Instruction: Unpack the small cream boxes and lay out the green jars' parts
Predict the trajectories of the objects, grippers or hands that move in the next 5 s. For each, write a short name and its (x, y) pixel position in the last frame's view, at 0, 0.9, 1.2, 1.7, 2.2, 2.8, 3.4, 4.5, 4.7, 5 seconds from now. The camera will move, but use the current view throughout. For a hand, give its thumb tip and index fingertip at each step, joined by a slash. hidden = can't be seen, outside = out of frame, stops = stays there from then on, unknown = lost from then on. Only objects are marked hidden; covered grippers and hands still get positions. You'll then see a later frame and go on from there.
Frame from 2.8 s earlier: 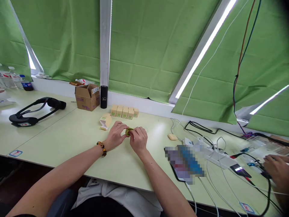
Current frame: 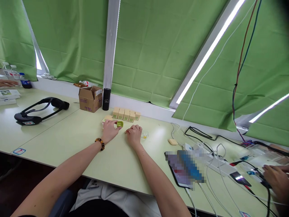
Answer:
small cream box with green label: (137, 116) (137, 116) (137, 116) (137, 116) (137, 116) (137, 116) (137, 116) (137, 116) (140, 115) (129, 132)
left hand: (120, 127)/(119, 122) (118, 130)/(117, 130) (117, 129)/(118, 126) (114, 128)/(117, 130) (114, 128)/(117, 130) (118, 129)/(120, 129) (124, 135)/(125, 137) (125, 136)/(126, 138) (122, 129)/(125, 129) (118, 131)/(125, 123)
right hand: (129, 130)/(127, 131) (128, 138)/(125, 137) (129, 138)/(126, 136) (128, 136)/(125, 133) (129, 136)/(125, 133) (130, 137)/(125, 133) (144, 123)/(142, 118) (140, 119)/(138, 114) (142, 118)/(143, 112) (131, 133)/(132, 124)

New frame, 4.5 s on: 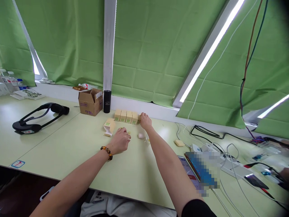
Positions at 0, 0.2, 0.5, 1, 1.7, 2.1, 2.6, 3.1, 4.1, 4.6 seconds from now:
small cream box with green label: (140, 118) (143, 117) (133, 136) (130, 146) (131, 143) (130, 143) (132, 140) stops
left hand: (129, 140)/(130, 142) (125, 134)/(128, 133) (121, 135)/(128, 126) (122, 143)/(129, 134) (119, 144)/(124, 137) (128, 148)/(128, 138) (129, 143)/(129, 136) (129, 144)/(129, 142) (130, 147)/(132, 139) (130, 146)/(133, 133)
right hand: (143, 121)/(141, 116) (146, 120)/(145, 114) (135, 137)/(136, 128) (131, 151)/(133, 138) (139, 144)/(141, 143) (135, 150)/(135, 148) (136, 145)/(136, 134) (135, 149)/(138, 136) (145, 136)/(148, 132) (144, 143)/(136, 138)

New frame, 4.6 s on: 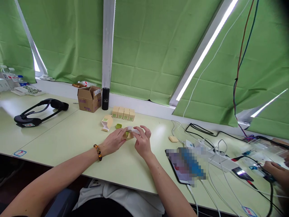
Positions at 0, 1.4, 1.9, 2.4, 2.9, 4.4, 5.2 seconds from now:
small cream box with green label: (129, 133) (126, 133) (119, 123) (122, 124) (128, 131) (129, 130) (131, 129)
green jar lid with white insert: (127, 134) (132, 133) (134, 135) (127, 142) stops
clear square jar body: hidden hidden (130, 137) (126, 145) stops
left hand: (125, 139)/(129, 128) (121, 135)/(130, 128) (117, 126)/(116, 115) (116, 124)/(121, 120) (121, 128)/(126, 124) (124, 135)/(126, 125) (125, 140)/(128, 127)
right hand: (139, 137)/(131, 132) (136, 131)/(135, 133) (137, 131)/(137, 133) (129, 138)/(128, 137) (131, 134)/(128, 132) (130, 134)/(131, 130) (133, 132)/(134, 130)

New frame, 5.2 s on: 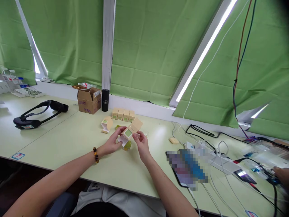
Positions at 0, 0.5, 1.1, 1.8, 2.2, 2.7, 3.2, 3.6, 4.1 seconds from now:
small cream box with green label: (131, 130) (131, 132) (134, 136) (126, 141) (125, 141) (107, 110) (97, 121) (100, 122) hidden
left hand: (125, 142)/(127, 129) (125, 135)/(129, 130) (125, 136)/(127, 137) (123, 133)/(123, 130) (122, 135)/(123, 132) (107, 113)/(105, 116) (97, 119)/(91, 122) (100, 120)/(94, 125) (107, 112)/(107, 113)
right hand: (133, 133)/(134, 131) (134, 133)/(132, 133) (135, 133)/(136, 131) (136, 137)/(134, 138) (135, 139)/(133, 140) (136, 135)/(136, 130) (135, 135)/(134, 133) (134, 136)/(132, 134) (138, 134)/(136, 134)

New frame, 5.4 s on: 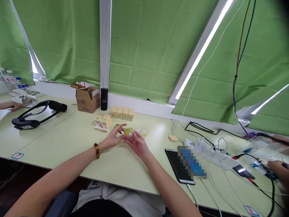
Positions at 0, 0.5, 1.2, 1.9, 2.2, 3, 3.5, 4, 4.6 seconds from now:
green jar lid with white insert: (128, 130) (129, 130) (125, 132) (127, 134) (126, 132) (120, 129) stops
clear square jar body: (130, 134) (131, 135) (128, 136) (127, 138) (127, 137) (133, 133) (135, 132) (146, 125) (153, 133)
left hand: (127, 135)/(127, 125) (128, 137)/(130, 130) (125, 136)/(128, 125) (127, 134)/(129, 128) (124, 130)/(127, 128) (119, 124)/(122, 126) stops
right hand: (133, 133)/(131, 132) (129, 136)/(134, 130) (128, 139)/(133, 129) (125, 139)/(128, 131) (124, 139)/(128, 130) (132, 137)/(136, 129) (133, 136)/(140, 129) (150, 124)/(146, 129) (153, 135)/(153, 136)

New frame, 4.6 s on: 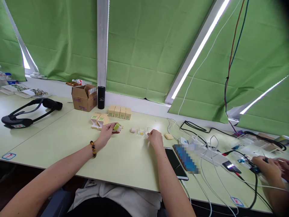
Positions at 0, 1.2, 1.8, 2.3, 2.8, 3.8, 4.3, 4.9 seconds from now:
green jar lid with white insert: (117, 127) (117, 127) (117, 128) (119, 128) (123, 131) stops
left hand: (116, 122)/(119, 124) (116, 121)/(118, 124) (116, 122)/(118, 124) (119, 125)/(121, 128) (122, 129)/(123, 130) (121, 134)/(125, 129) (122, 134)/(127, 130) (121, 134)/(126, 131)
right hand: (150, 134)/(149, 135) (143, 130)/(141, 130) (148, 121)/(146, 119) (119, 135)/(123, 127) (120, 135)/(123, 128) (124, 133)/(123, 125) (124, 132)/(123, 128) (125, 130)/(121, 129)

